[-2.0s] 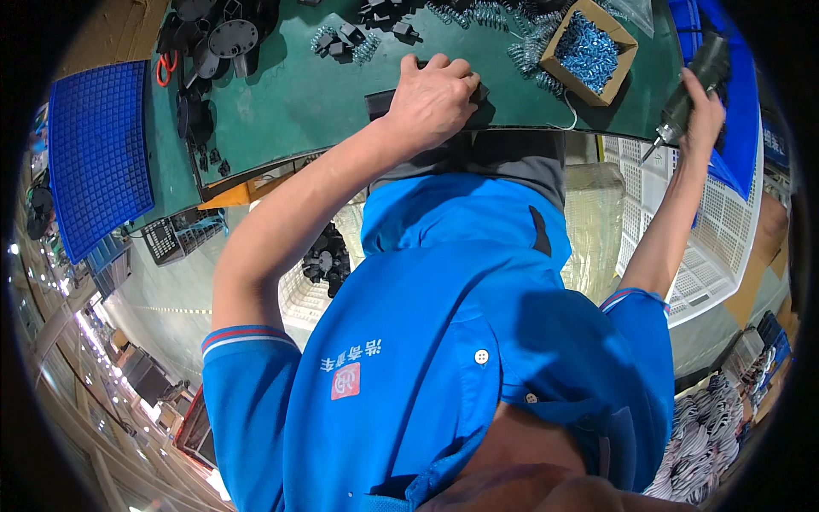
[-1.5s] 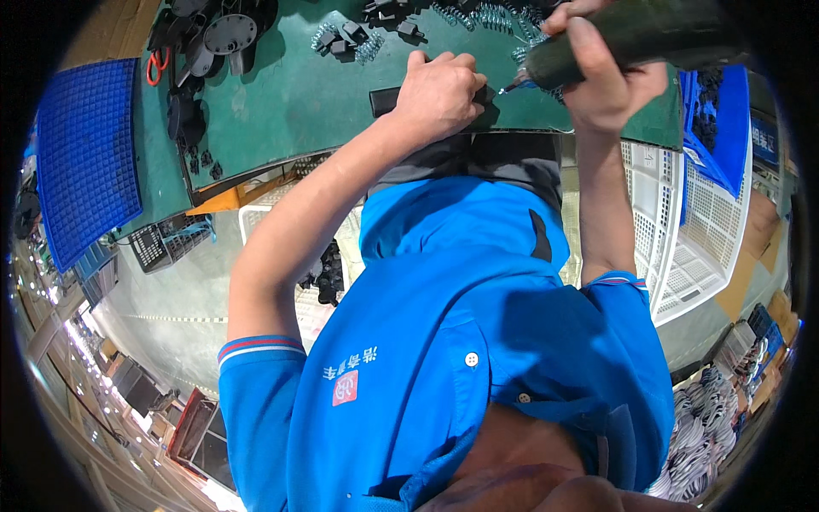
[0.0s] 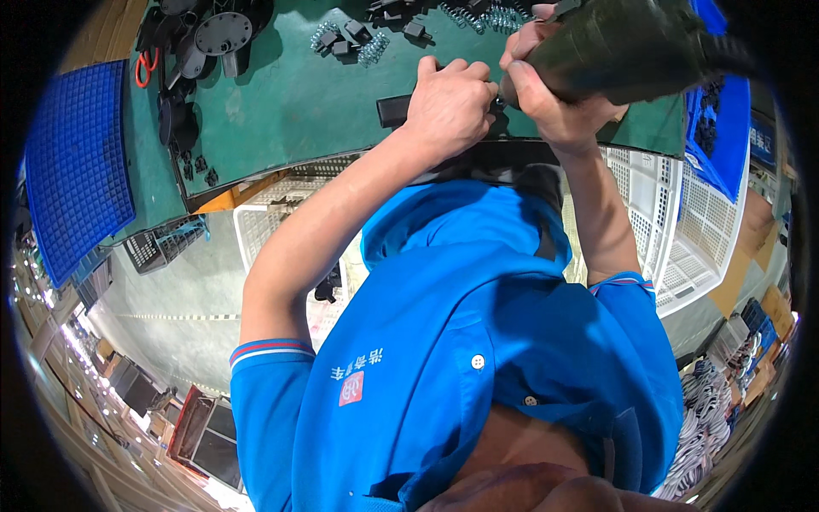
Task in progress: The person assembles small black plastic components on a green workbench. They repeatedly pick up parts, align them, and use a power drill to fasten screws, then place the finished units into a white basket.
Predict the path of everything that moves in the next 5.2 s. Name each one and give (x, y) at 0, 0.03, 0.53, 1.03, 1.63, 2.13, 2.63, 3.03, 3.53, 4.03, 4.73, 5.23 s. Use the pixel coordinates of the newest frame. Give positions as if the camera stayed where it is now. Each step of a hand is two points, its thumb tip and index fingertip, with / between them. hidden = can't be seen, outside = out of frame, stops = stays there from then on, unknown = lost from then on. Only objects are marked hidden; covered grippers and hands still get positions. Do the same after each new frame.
dark green electric screwdriver: (612, 54) (618, 54) (733, 88) (677, 103) stops
round black plastic housing: (224, 35) (224, 35) (224, 35) (224, 35) (222, 4) (390, 82) (470, 107) stops
small metal coil spring: hidden hidden hidden hidden hidden hidden hidden hidden hidden (430, 16) (462, 51) (482, 69)
left hand: (487, 111)/(486, 100) (485, 112)/(486, 101) (476, 119)/(483, 92) (302, 205)/(296, 202) (250, 2)/(223, 3) (400, 60)/(381, 42) (435, 66)/(424, 44) (375, 48)/(370, 38) (443, 14)/(447, 8) (430, 24)/(429, 12) (468, 65)/(471, 46) (458, 13)/(449, 3)
right hand: (553, 56)/(567, 3) (551, 60)/(563, 7) (692, 71)/(697, 62) (605, 69)/(608, 57) (610, 60)/(612, 47) (658, 188)/(659, 185) (648, 189)/(648, 185) (647, 188)/(652, 183) stops

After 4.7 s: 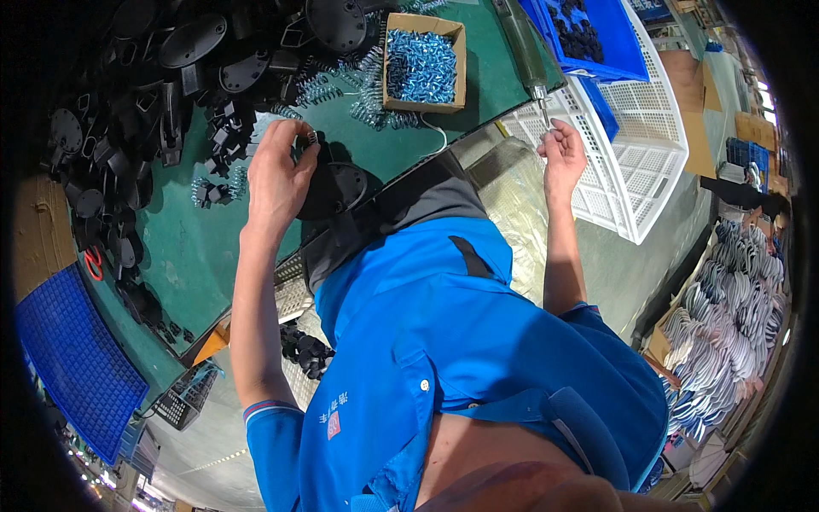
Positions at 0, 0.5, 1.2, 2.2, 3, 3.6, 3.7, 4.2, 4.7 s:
round black plastic housing: (334, 189) (334, 189) (334, 189) (352, 177) (357, 198) (352, 239) (344, 228) (324, 181) (333, 180)
small metal coil spring: (307, 136) (333, 139) hidden (343, 130) hidden hidden hidden hidden hidden
small black plastic button: hidden (292, 89) (319, 134) (355, 117) (333, 148) (347, 192) (349, 188) (336, 162) (354, 159)
left hand: (312, 149)/(305, 131) (286, 105)/(275, 100) (299, 132)/(316, 154) (327, 163)/(304, 146) (296, 184)/(320, 166) (321, 209)/(330, 174) (320, 206)/(325, 172) (329, 190)/(310, 154) (345, 182)/(326, 156)
right hand: (547, 134)/(552, 121) (550, 131)/(554, 116) (354, 160)/(324, 124) (359, 128)/(345, 109) (337, 159)/(333, 144) (351, 207)/(352, 190) (349, 205)/(354, 188) (353, 167)/(338, 158) (356, 158)/(346, 155)

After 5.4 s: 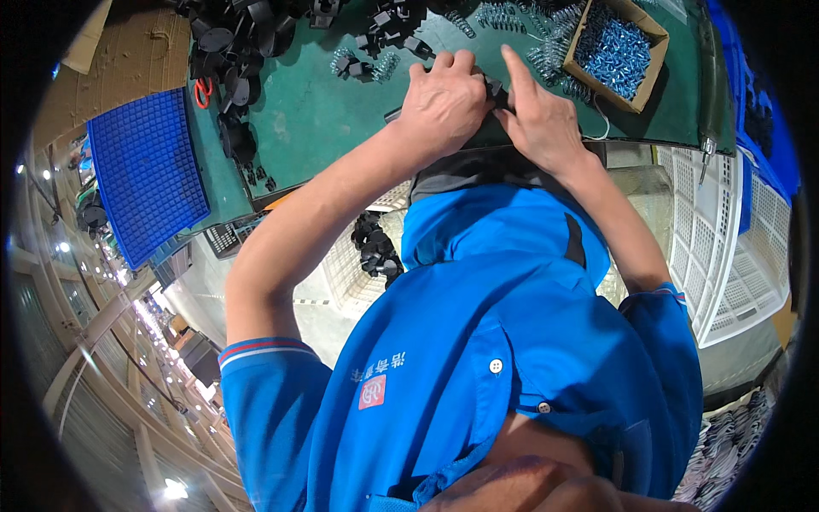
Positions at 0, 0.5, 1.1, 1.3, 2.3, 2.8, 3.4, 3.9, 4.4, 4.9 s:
dark green electric screwdriver: (714, 96) (714, 82) (608, 13) (543, 4) (543, 12) (554, 2) (711, 78) stops
round black plastic housing: (238, 141) (238, 141) (238, 141) (238, 141) (238, 141) (238, 141) (238, 141) (240, 140) (249, 140) (488, 115)
small blue metal screw: (700, 182) (704, 186) (508, 95) (474, 90) (472, 89) hidden hidden hidden hidden hidden
left hand: (481, 106)/(468, 90) (493, 106)/(488, 74) (497, 103)/(495, 68) (501, 103)/(496, 74) (504, 101)/(496, 78) (497, 102)/(490, 83) (409, 157)/(411, 128) (264, 150)/(232, 151) (251, 170)/(231, 144) (435, 79)/(476, 59)
right hand: (508, 108)/(506, 71) (694, 69)/(714, 76) outside outside (513, 24)/outside (509, 56)/outside (695, 40)/(702, 27) (623, 48)/(631, 43) (732, 133)/(730, 131) (706, 179)/(702, 177)

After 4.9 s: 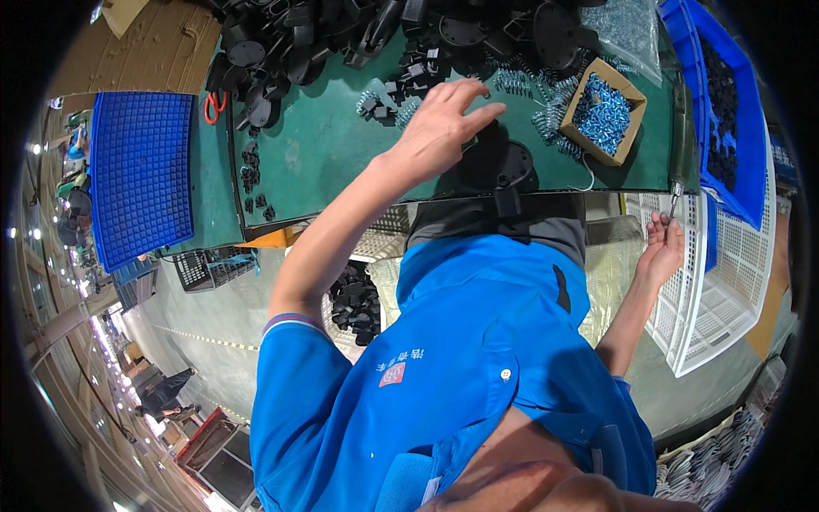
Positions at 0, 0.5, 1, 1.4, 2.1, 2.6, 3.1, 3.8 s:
small metal coil spring: (407, 113) (407, 113) (407, 113) (407, 113) (416, 115) (423, 122) (485, 82) (490, 116)
small black plastic button: hidden hidden hidden hidden hidden hidden (423, 95) (473, 119)
left hand: (454, 131)/(493, 117) (363, 405)/(399, 386) (369, 397)/(397, 383) (368, 379)/(387, 372) (417, 126)/(407, 119) (423, 122)/(426, 121) (439, 106)/(414, 102) (476, 132)/(433, 78)
right hand: (674, 221)/(669, 220) (669, 229)/(665, 226) (678, 228)/(670, 223) (678, 227)/(670, 223) (647, 155)/(647, 138) (452, 102)/(452, 100) (486, 87)/(485, 80) (496, 136)/(487, 99)

